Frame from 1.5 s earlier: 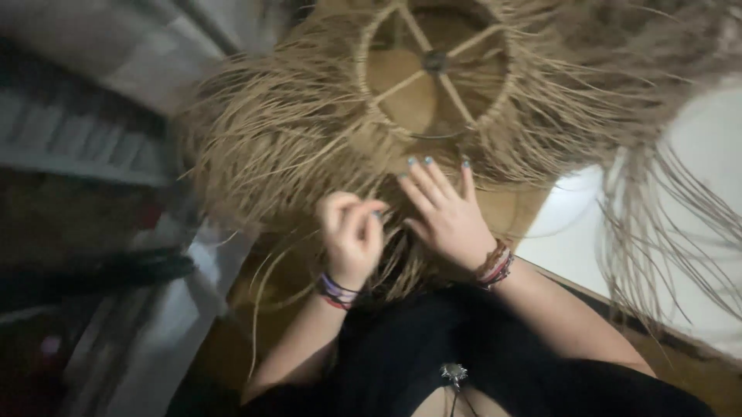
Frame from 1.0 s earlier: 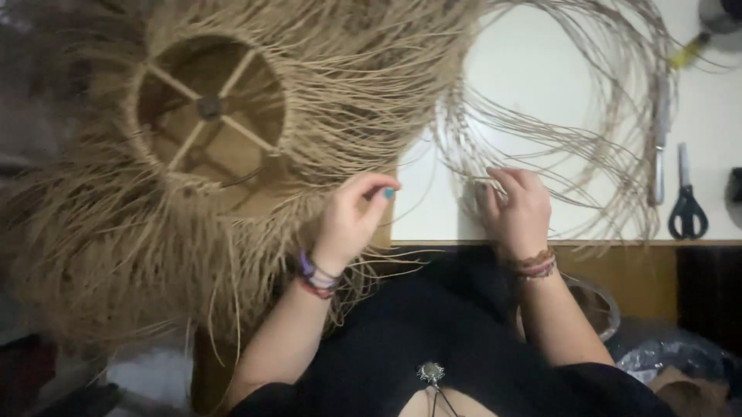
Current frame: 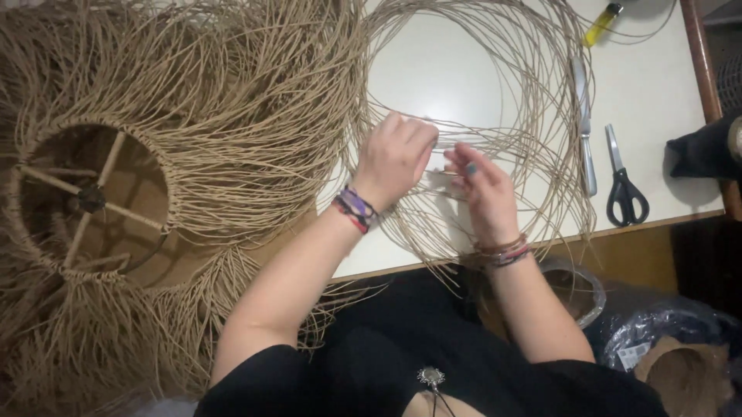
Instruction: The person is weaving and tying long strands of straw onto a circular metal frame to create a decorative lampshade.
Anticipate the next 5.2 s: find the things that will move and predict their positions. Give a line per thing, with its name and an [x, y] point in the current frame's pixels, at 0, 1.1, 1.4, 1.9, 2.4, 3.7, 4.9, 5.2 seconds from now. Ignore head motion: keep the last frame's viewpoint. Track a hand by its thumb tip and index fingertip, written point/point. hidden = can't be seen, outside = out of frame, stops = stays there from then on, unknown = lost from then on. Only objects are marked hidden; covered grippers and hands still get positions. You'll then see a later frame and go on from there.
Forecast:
long tan straw strand: [444, 148] [469, 232] [443, 265] [405, 314] [332, 279] [269, 308] [265, 323] [255, 302]
left hand: [435, 143]/[435, 136] [431, 266]/[417, 263] [362, 294]/[352, 289] [380, 316]/[378, 313] [242, 330]/[231, 335] [232, 329]/[233, 324] [208, 297]/[230, 290] [164, 279]/[167, 278]
right hand: [469, 167]/[459, 144] [503, 179]/[497, 184] [552, 156]/[543, 158] [382, 233]/[371, 244] [431, 215]/[423, 209] [315, 279]/[290, 273] [289, 311]/[295, 329] [297, 294]/[297, 303]

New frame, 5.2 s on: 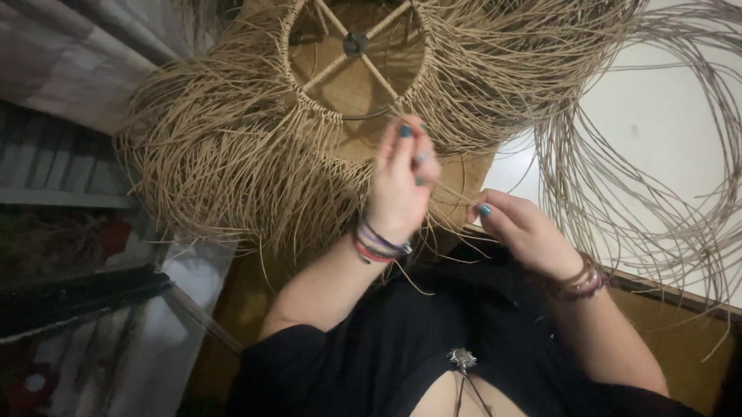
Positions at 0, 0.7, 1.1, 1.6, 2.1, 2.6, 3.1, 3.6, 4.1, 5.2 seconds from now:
long tan straw strand: [454, 193] [453, 211] [408, 193] [420, 232] [385, 136] [392, 128] [397, 122] [394, 150] [373, 143] [360, 117]
left hand: [406, 131]/[418, 129] [447, 221]/[448, 199] [336, 197]/[349, 196] [321, 217]/[335, 190] [378, 149]/[365, 122] [380, 173]/[397, 165] [399, 104]/[405, 106] [392, 124]/[378, 105] [358, 201]/[364, 146] [294, 15]/[318, 54]
right hand: [483, 207]/[468, 218] [460, 210]/[453, 207] [477, 199]/[478, 205] [474, 211]/[454, 202] [381, 101]/[389, 98] [412, 147]/[392, 145] [412, 143]/[402, 135] [405, 155]/[399, 165] [380, 158]/[373, 168] [393, 164]/[393, 167]

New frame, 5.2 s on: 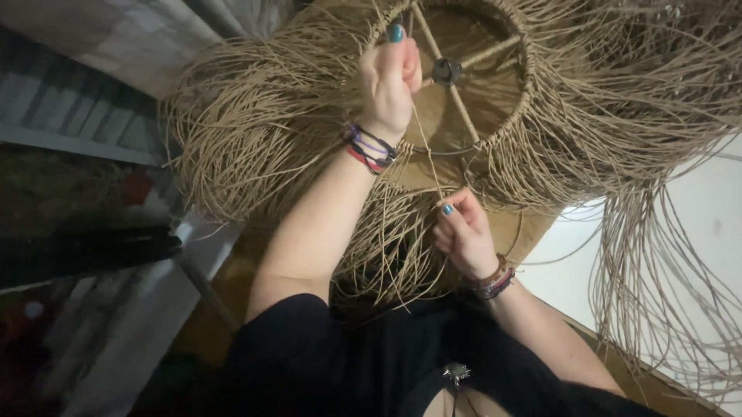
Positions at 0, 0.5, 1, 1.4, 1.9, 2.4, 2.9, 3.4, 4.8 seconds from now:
long tan straw strand: [429, 156] [426, 186] [416, 137] [420, 144] [353, 199] [322, 204] [346, 164] hidden hidden
left hand: [394, 40]/[404, 80] [380, 256]/[416, 242] [424, 152]/[442, 157] [425, 157]/[410, 176] [297, 234]/[318, 230] [407, 196]/[372, 129] [300, 171]/[325, 152] [314, 236]/[298, 196] outside
right hand: [447, 207]/[446, 210] [429, 211]/[419, 220] [464, 181]/[461, 169] [436, 157]/[434, 152] [418, 153]/[432, 158] [418, 154]/[428, 152] [410, 151]/[409, 139] [411, 170]/[411, 127] [687, 320]/[704, 300]

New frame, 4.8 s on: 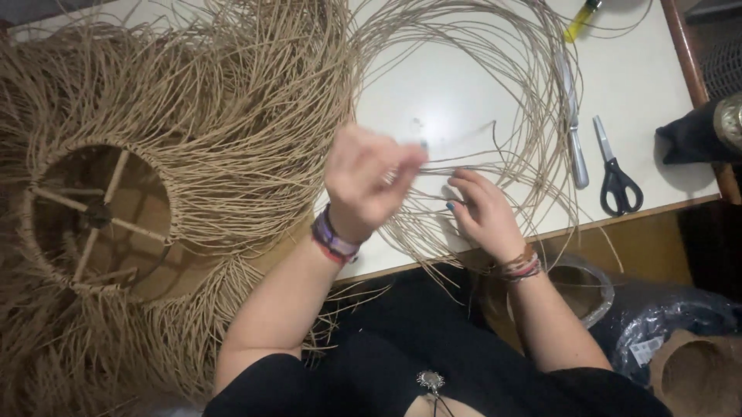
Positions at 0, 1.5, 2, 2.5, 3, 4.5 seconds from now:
long tan straw strand: [452, 145] [388, 310] [273, 276] [284, 313] [266, 335] [301, 304]
left hand: [422, 154]/[422, 153] [268, 310]/[304, 275] [157, 268]/[169, 269] [267, 312]/[259, 268] [154, 288]/[179, 280] [97, 347]/[68, 317]
right hand: [449, 203]/[448, 179] [337, 235]/[336, 248] [373, 246]/[375, 257] [287, 284]/[294, 301] [312, 294]/[311, 300] [322, 294]/[323, 293]

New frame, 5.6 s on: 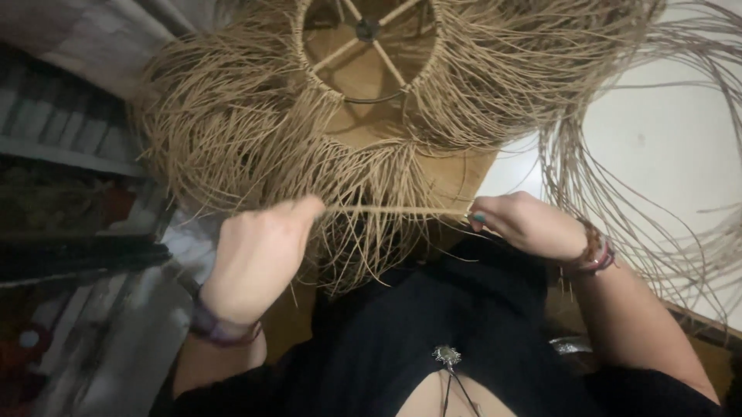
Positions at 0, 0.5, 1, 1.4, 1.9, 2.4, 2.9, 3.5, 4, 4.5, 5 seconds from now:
long tan straw strand: [394, 210] [406, 142] [398, 128] [386, 128] [401, 132] [390, 117] [388, 127] [376, 96] [373, 92] [378, 120] [377, 175]
left hand: [308, 216]/[315, 220] [370, 146]/[388, 145] [361, 140]/[369, 142] [379, 167]/[389, 165] [399, 98]/[407, 97] [365, 45]/[344, 7] [353, 181]/[362, 135] [345, 21]/[352, 67] outside/[328, 23] [349, 125]/[362, 136] [367, 91]/[379, 118]
right hand: [480, 215]/[470, 221] [405, 95]/[393, 84] [405, 132]/[408, 108] [375, 141]/[373, 146] [409, 150]/[420, 155] [412, 139]/[394, 152] [397, 142]/[386, 153] [401, 131]/[395, 131] [407, 149]/[403, 149] [395, 160]/[378, 149] [386, 191]/[382, 192]

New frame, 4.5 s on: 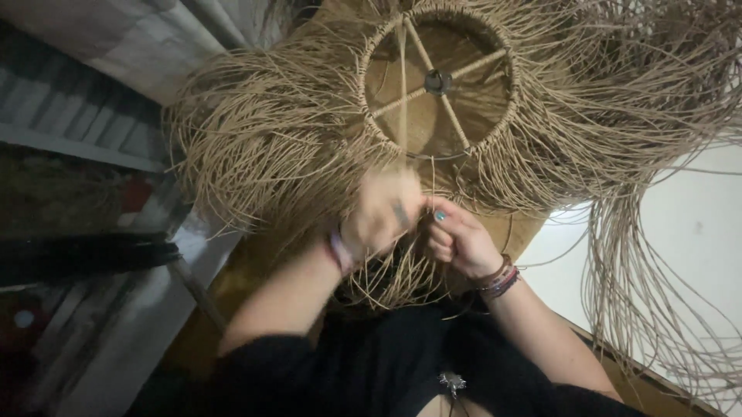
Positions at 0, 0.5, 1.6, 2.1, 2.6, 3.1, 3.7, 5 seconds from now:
long tan straw strand: [430, 180] [417, 231] hidden hidden hidden hidden hidden hidden
long tan straw strand: hidden hidden hidden hidden [649, 289] [734, 309] [618, 327] [592, 291]
left hand: [406, 192]/[420, 209] [423, 146]/[431, 176] [328, 234]/[333, 216] [475, 257]/[491, 251] [638, 259]/[632, 259] [612, 319]/[611, 313] [624, 349]/[603, 335] [539, 278]/[553, 275]
right hand: [436, 215]/[419, 200] [423, 246]/[416, 243] [452, 190]/[445, 154] [585, 273]/[591, 257] [654, 320]/[665, 311] [705, 327]/[672, 326] [651, 329]/[639, 307] [640, 314]/[633, 297]

